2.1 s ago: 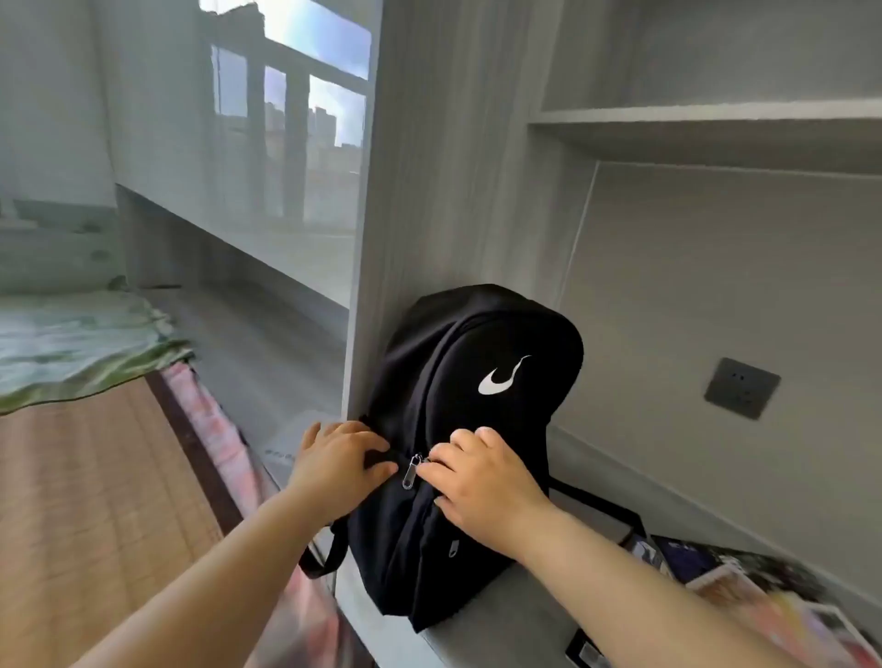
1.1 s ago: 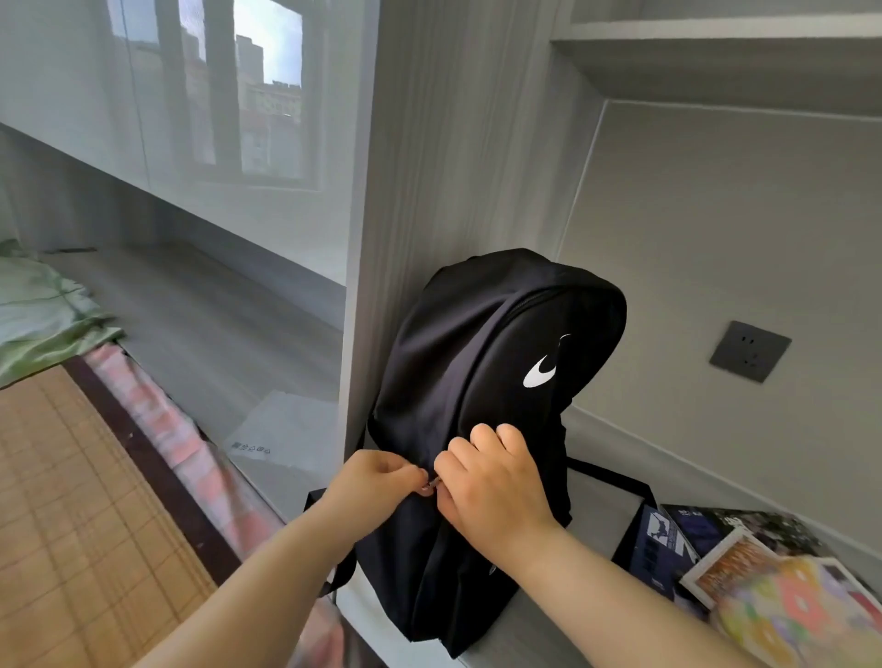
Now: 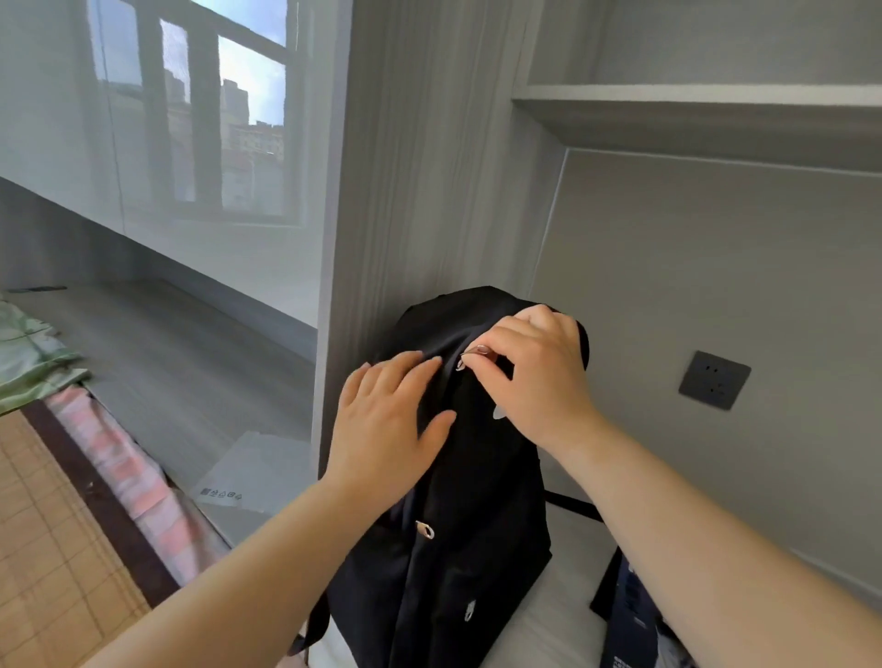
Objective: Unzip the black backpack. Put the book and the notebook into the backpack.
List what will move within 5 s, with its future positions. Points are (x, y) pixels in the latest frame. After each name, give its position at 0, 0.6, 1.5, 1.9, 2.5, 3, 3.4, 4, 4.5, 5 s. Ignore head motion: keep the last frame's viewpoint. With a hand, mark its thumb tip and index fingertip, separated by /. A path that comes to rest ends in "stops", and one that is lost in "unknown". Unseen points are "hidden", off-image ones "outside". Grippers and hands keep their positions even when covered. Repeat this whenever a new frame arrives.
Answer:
black backpack: (448, 482) (465, 445) (458, 426) (460, 428) (473, 457) (480, 467) (465, 473) (466, 475) (622, 512) (622, 512)
stack of books, notebook and floral pencil case: (787, 629) (787, 629) (787, 629) (787, 629) (787, 629) (787, 629) (787, 629) (787, 629) (787, 629) outside
left hand: (453, 404)/(441, 357) (480, 341)/(484, 313) (533, 270)/(528, 270) (523, 247)/(517, 250) (517, 289)/(515, 268) (480, 292)/(489, 275) (481, 305)/(487, 283) (444, 366)/(450, 306) (631, 571)/(650, 565) (769, 664)/(731, 618)
right hand: (466, 352)/(472, 360) (547, 289)/(544, 301) (585, 336)/(579, 353) (566, 391)/(565, 407) (628, 365)/(613, 366) (596, 496)/(594, 483) (567, 663)/(551, 613) (517, 527)/(513, 471) outside/(734, 659) outside

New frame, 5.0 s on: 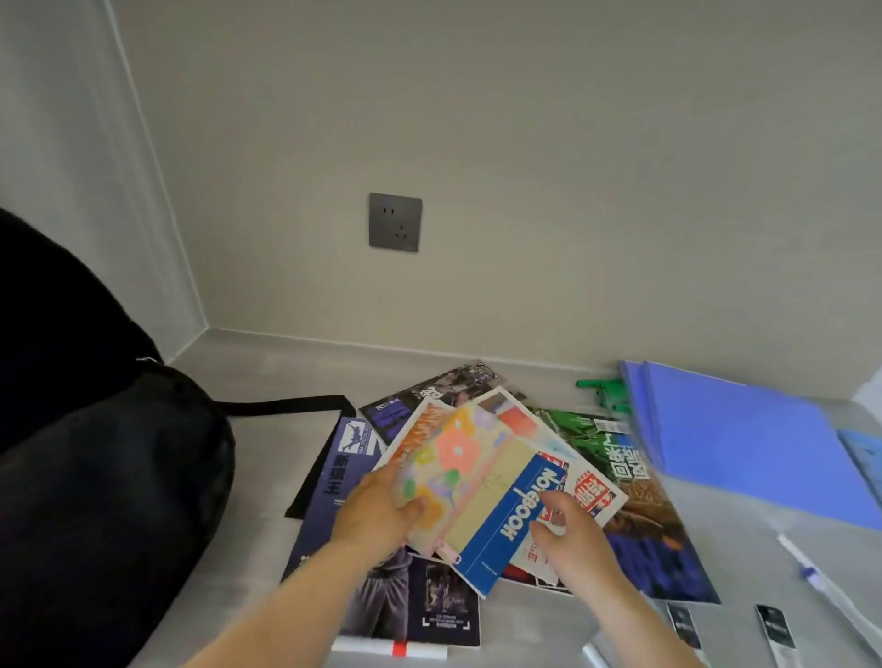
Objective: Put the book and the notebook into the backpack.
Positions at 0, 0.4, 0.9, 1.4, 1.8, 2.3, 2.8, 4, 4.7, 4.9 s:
stack of books, notebook and floral pencil case: (489, 489) (495, 473) (488, 462) (501, 471) (482, 464) (488, 368) (482, 384) hidden outside outside
left hand: (424, 496)/(405, 464) (434, 511)/(396, 483) (451, 481)/(404, 475) (442, 472)/(418, 455) (441, 463)/(408, 440) (449, 417)/(425, 382) (447, 416)/(430, 386) outside outside outside
right hand: (530, 517)/(533, 489) (507, 486)/(511, 462) (523, 443)/(538, 440) (546, 453)/(568, 452) (490, 469)/(490, 464) (500, 406)/(514, 393) (493, 410)/(502, 397) (143, 396)/(132, 351) (117, 393)/(170, 346) outside/(1, 202)

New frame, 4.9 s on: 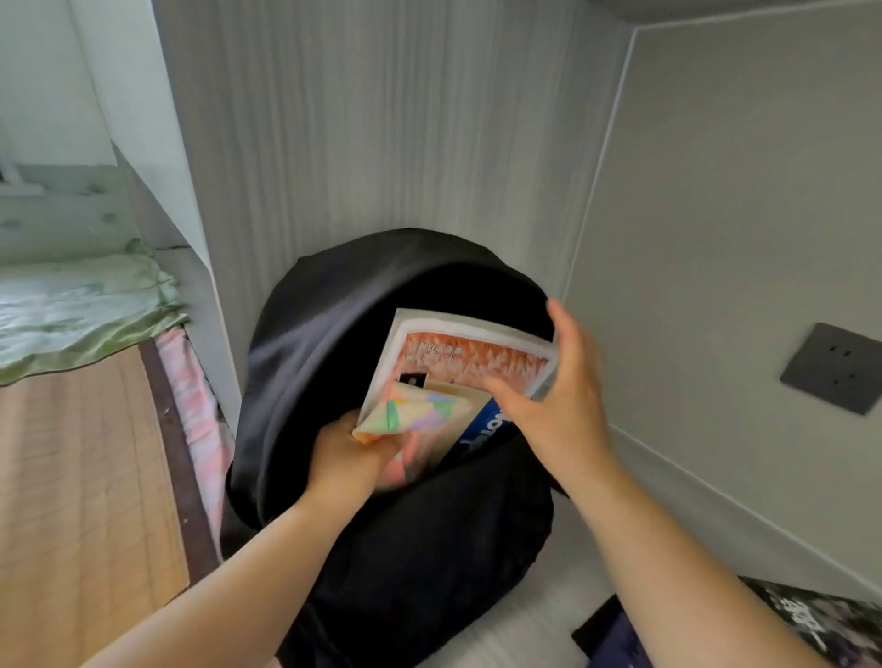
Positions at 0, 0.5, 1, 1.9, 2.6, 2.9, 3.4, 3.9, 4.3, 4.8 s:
black backpack: (400, 489) (388, 480) (388, 455) (457, 513) stops
stack of books, notebook and floral pencil case: (448, 393) (441, 436) (422, 441) (397, 403) stops
stack of basketball magazines: (786, 620) (786, 620) (786, 620) (786, 620) (786, 620) outside outside outside outside outside
left hand: (404, 432)/(392, 416) (406, 485)/(400, 451) (388, 478)/(380, 452) (479, 496)/(503, 489) outside outside outside (774, 592)/(758, 604) (824, 643)/(789, 589) (794, 639)/(776, 628)
right hand: (480, 378)/(540, 296) (448, 337)/(450, 325) (437, 242)/(417, 239) (540, 358)/(531, 321) outside outside outside outside outside outside

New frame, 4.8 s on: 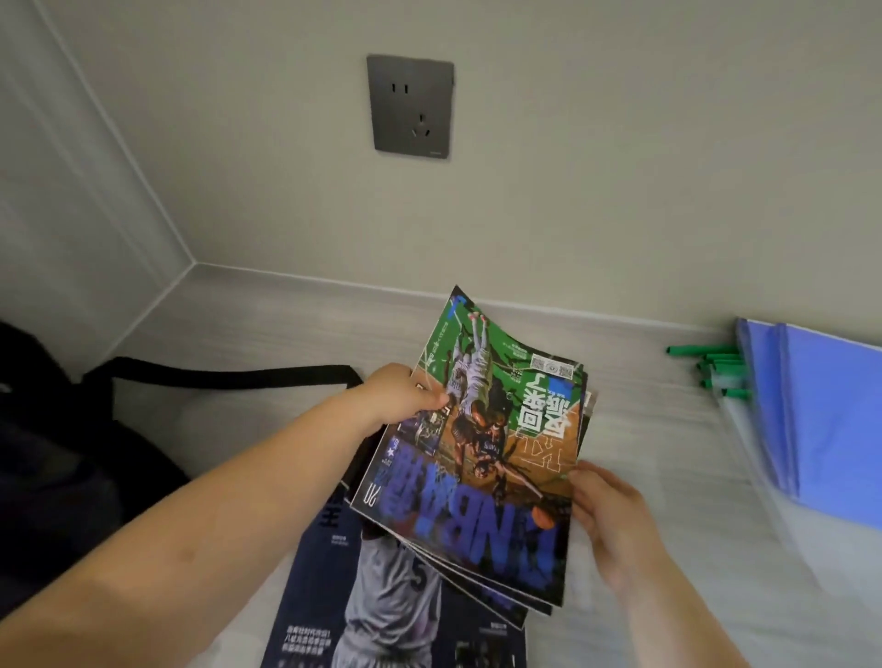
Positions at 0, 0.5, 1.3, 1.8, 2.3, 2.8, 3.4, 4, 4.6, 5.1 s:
stack of basketball magazines: (471, 461) (396, 575) (393, 564) (369, 380) (393, 427) (428, 432) (433, 423) (400, 463) (291, 255) hidden
left hand: (447, 399)/(441, 394) (336, 519)/(321, 496) (358, 451)/(347, 434) (304, 378)/(298, 346) (332, 368)/(309, 328) (360, 407)/(341, 366) (372, 435)/(363, 407) (372, 460)/(362, 434) outside outside
right hand: (562, 477)/(552, 469) (494, 534)/(500, 508) (464, 495)/(481, 473) (462, 399)/(480, 348) (512, 433)/(520, 382) (514, 453)/(509, 429) (513, 431)/(528, 379) (444, 373)/(443, 329) unknown

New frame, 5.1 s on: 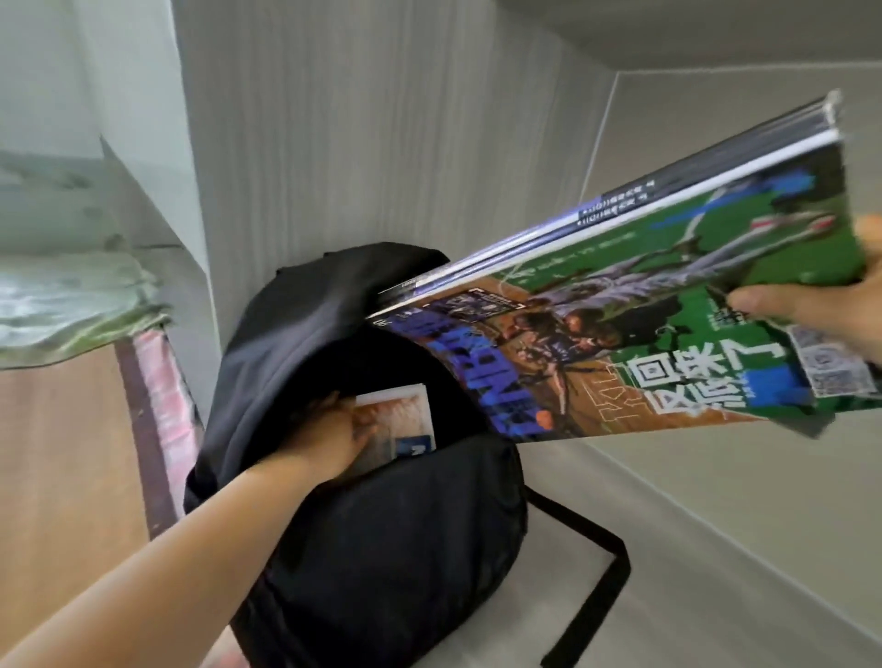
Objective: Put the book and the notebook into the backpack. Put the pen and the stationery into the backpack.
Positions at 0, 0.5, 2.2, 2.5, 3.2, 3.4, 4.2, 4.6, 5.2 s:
stack of books, notebook and floral pencil case: (386, 427) hidden hidden hidden (392, 455) (388, 439) (379, 427) (367, 422) hidden
stack of basketball magazines: hidden hidden hidden hidden (382, 401) (365, 382) (397, 358) (398, 366) hidden

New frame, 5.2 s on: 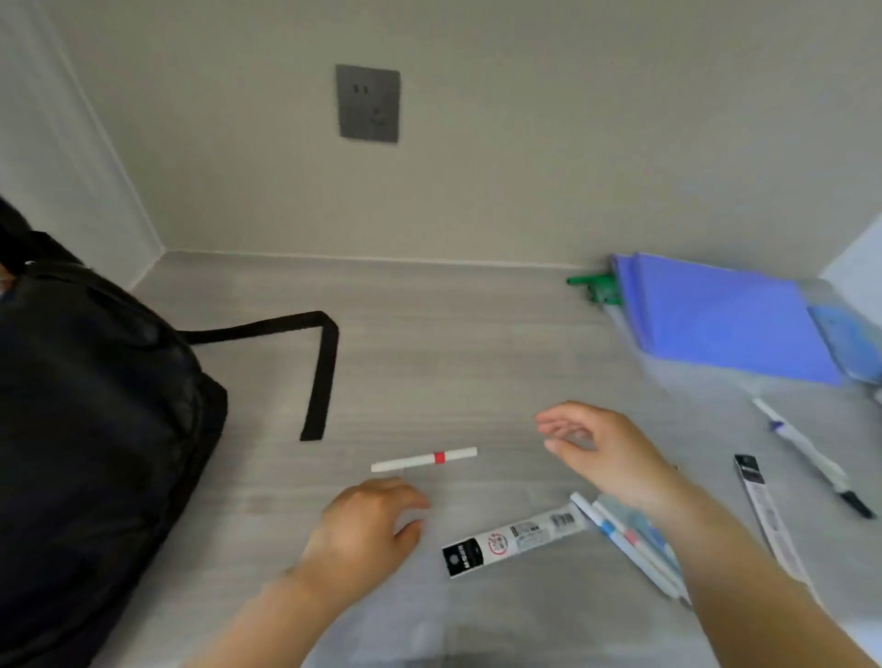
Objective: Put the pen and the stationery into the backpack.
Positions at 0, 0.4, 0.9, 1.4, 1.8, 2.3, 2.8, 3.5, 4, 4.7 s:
white pen with red band: (425, 460) (425, 460) (425, 460) (425, 460) (437, 452) (508, 443) (529, 472) hidden hidden (539, 480)
slim pen refill pack: (515, 539) (515, 539) (518, 535) (474, 471) (418, 450) (490, 450) (512, 471) (618, 476) (632, 485) (521, 499)
pair of white markers with blue and pink bands: (631, 547) (631, 547) (628, 537) (619, 546) (702, 542) (726, 546) (779, 531) (837, 460) (817, 442) (730, 389)
slim pen refill pack: hidden (712, 524) (712, 524) (712, 524) (708, 514) (725, 517) (769, 495) (832, 436) (803, 425) (709, 364)
slim pen refill pack: (774, 526) (774, 526) (774, 526) (774, 526) (774, 526) (774, 526) (779, 510) (820, 436) (788, 429) (688, 369)
blue-and-black marker with a white pen: (813, 457) (813, 457) (813, 457) (813, 457) (813, 457) (813, 457) (813, 457) (813, 457) (812, 464) (702, 407)
left hand: (426, 506)/(438, 486) (533, 579)/(517, 489) (526, 527)/(528, 521) (487, 472)/(484, 453) (450, 451)/(428, 442) (501, 445)/(500, 456) (533, 472)/(525, 483) (628, 467)/(638, 486) (640, 474)/(660, 495) (515, 450)/(554, 462)
right hand: (543, 446)/(527, 425) (616, 539)/(624, 477) (624, 608)/(644, 563) (618, 547)/(616, 521) (685, 536)/(697, 515) (717, 553)/(731, 547) (770, 546)/(787, 551) (838, 475)/(843, 462) (806, 459)/(808, 447) (667, 403)/(690, 403)

